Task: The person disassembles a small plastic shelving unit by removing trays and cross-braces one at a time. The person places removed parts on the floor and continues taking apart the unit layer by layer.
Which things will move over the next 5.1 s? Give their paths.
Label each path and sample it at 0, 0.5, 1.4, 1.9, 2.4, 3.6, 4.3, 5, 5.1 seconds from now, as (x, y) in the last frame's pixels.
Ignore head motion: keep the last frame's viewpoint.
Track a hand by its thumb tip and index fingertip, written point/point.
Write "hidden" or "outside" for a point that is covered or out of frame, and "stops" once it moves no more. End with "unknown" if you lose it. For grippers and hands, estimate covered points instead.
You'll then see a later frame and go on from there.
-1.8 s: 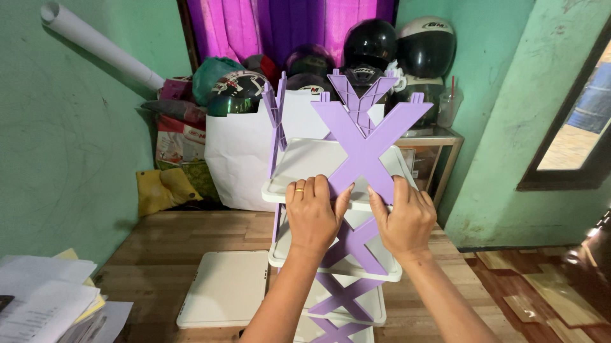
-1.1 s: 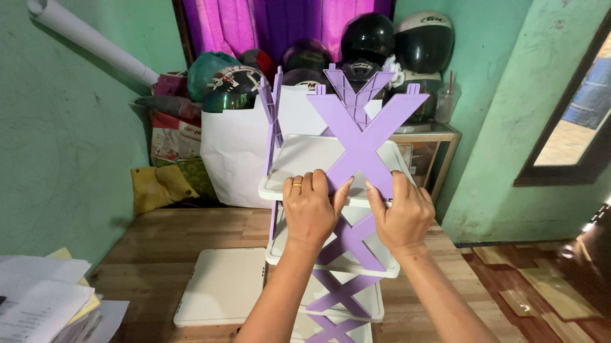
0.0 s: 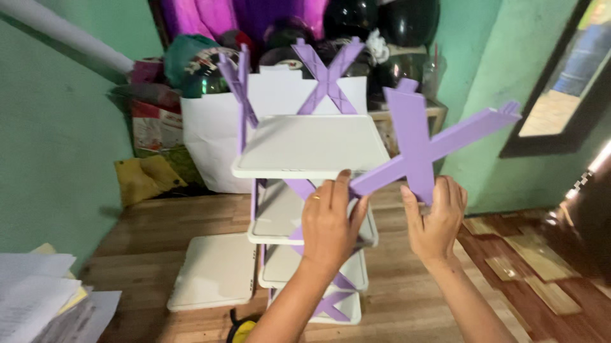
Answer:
purple X-shaped brace: (416, 157) (427, 215) (403, 270) (400, 272) (407, 278) stops
white and purple plastic shelving unit: (305, 214) (305, 214) (305, 214) (305, 214) (305, 214) (318, 217) (323, 219) (322, 214) (325, 211)
left hand: (367, 196)/(346, 172) (416, 261)/(400, 242) (404, 297)/(386, 283) (397, 301)/(387, 283) (400, 267)/(402, 250) (282, 189)/(279, 169) (329, 191)/(318, 167) (297, 162)/(274, 140) (309, 163)/(285, 141)
right hand: (404, 188)/(422, 189) (433, 246)/(442, 238) (428, 300)/(431, 296) (425, 295)/(431, 279) (413, 251)/(412, 236) (348, 195)/(350, 155) (375, 164)/(371, 139) (377, 171)/(358, 153) (386, 170)/(371, 148)

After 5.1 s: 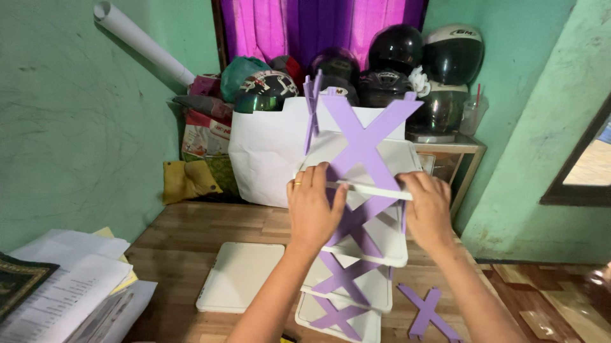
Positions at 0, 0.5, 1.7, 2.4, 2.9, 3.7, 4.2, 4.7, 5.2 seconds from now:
purple X-shaped brace: (363, 142) (365, 146) (364, 149) (365, 148) (364, 147) (367, 149) (454, 206) (458, 264) (429, 297)
left hand: (344, 186)/(326, 164) (352, 182)/(333, 171) (352, 178)/(330, 167) (353, 178)/(329, 167) (353, 176)/(329, 167) (354, 177)/(330, 165) (399, 217)/(392, 197) (437, 301)/(425, 290) (423, 325)/(409, 313)
right hand: (411, 200)/(399, 178) (366, 188)/(386, 171) (368, 181)/(388, 170) (371, 184)/(389, 172) (370, 185)/(389, 175) (373, 178)/(395, 164) (434, 222)/(452, 215) (462, 302)/(472, 298) (448, 339)/(455, 334)

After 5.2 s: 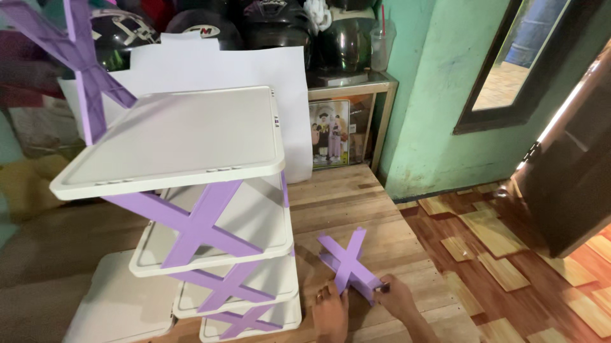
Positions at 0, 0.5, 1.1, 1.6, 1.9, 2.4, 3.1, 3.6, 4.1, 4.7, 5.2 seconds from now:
purple X-shaped brace: (347, 260) (345, 268) (347, 271) (320, 325) stops
purple X-shaped brace: (88, 69) (88, 69) (88, 69) (88, 69) (88, 69) (88, 69) (88, 69) (88, 69) (88, 69) (88, 69) (196, 110)
white and purple plastic shelving unit: (218, 224) (218, 224) (218, 224) (218, 224) (218, 224) (226, 226) (215, 236) (231, 231) (224, 225) (225, 232) (228, 226)
left hand: (346, 289)/(331, 279) (345, 294)/(328, 283) (343, 297)/(337, 271) (274, 263)/(262, 235) (109, 208)/(74, 196) (118, 180)/(135, 165) (161, 241)/(164, 203) (117, 235)/(129, 218) (74, 215)/(79, 199) (98, 213)/(56, 178) (139, 177)/(92, 159)
right hand: (372, 292)/(379, 285) (374, 296)/(375, 289) (366, 290)/(366, 271) (324, 260)/(327, 236) (229, 259)/(229, 223) (216, 230)/(172, 166) (216, 218)/(211, 163) (193, 189)/(176, 168) (266, 182)/(242, 170) (209, 188)/(225, 150) (194, 175)/(219, 153)

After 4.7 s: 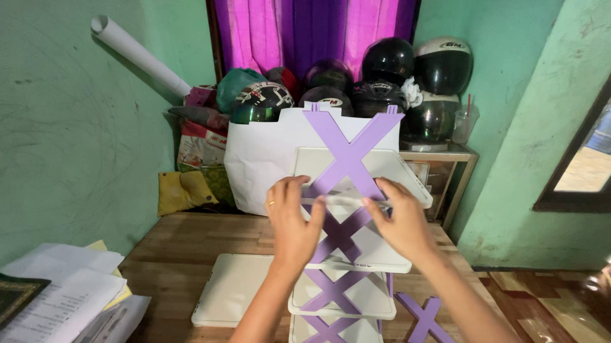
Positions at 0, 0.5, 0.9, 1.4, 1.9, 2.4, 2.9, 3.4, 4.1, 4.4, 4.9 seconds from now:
purple X-shaped brace: (348, 157) (351, 153) (348, 155) (347, 155) (345, 153) (355, 149) (431, 195) (463, 252) (439, 297) (432, 302) (431, 305)
left hand: (321, 201)/(308, 180) (335, 187)/(316, 174) (337, 185)/(317, 177) (338, 184)/(314, 175) (337, 179)/(312, 168) (338, 183)/(319, 169) (389, 228)/(379, 207) (436, 285)/(427, 268) (431, 326)/(419, 311) (426, 333)/(410, 317) (425, 332)/(405, 317)
right hand: (366, 200)/(377, 179) (359, 191)/(375, 181) (357, 191)/(376, 180) (354, 188)/(375, 177) (353, 181)/(373, 172) (359, 184)/(375, 178) (424, 229)/(438, 230) (465, 292)/(474, 281) (453, 336)/(466, 323) (446, 340)/(459, 323) (444, 341)/(456, 328)

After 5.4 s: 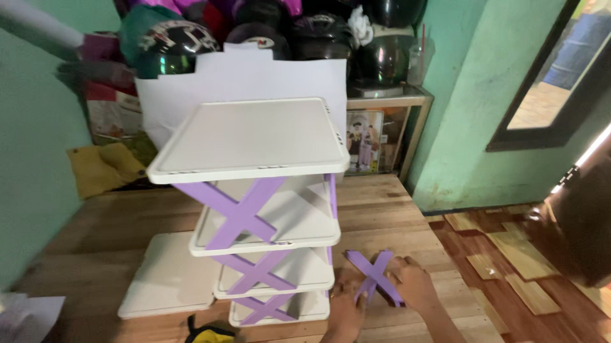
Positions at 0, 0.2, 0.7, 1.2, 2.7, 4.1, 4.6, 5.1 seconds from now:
left hand: (363, 295)/(350, 282) (361, 282)/(355, 277) (279, 250)/(279, 233) (182, 188)/(191, 174) (202, 170)/(221, 193) (287, 255)/(283, 229) (239, 242)/(234, 213) (291, 250)/(280, 232)
right hand: (389, 275)/(393, 259) (379, 263)/(381, 249) (318, 223)/(316, 209) (290, 172)/(261, 176) (284, 170)/(266, 194) (350, 186)/(341, 179) (333, 211)/(325, 206) (340, 200)/(340, 188)

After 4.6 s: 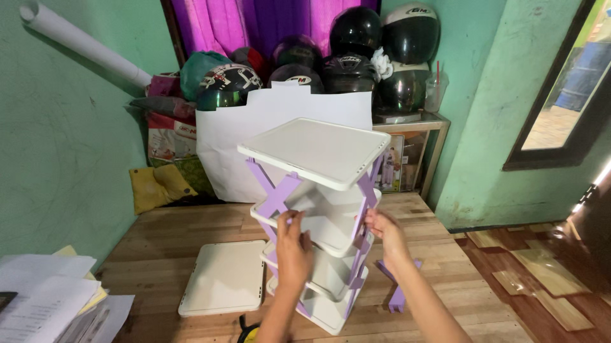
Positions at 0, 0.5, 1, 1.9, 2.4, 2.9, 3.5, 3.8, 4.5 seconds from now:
white and purple plastic shelving unit: (318, 219) (319, 218) (321, 214) (322, 214) (322, 206) (319, 204) (314, 205) (314, 208) (319, 215)
left hand: (306, 233)/(304, 210) (347, 240)/(338, 226) (321, 242)/(326, 231) (307, 224)/(297, 208) (283, 176)/(298, 170) (287, 174)/(309, 186) (288, 172)/(305, 183) (291, 171)/(304, 188) (302, 181)/(308, 182)
right hand: (374, 214)/(366, 211) (379, 206)/(378, 196) (359, 215)/(364, 206) (347, 212)/(346, 209) (363, 172)/(344, 171) (358, 175)/(346, 191) (354, 174)/(340, 189) (357, 173)/(342, 190) (376, 189)/(360, 185)

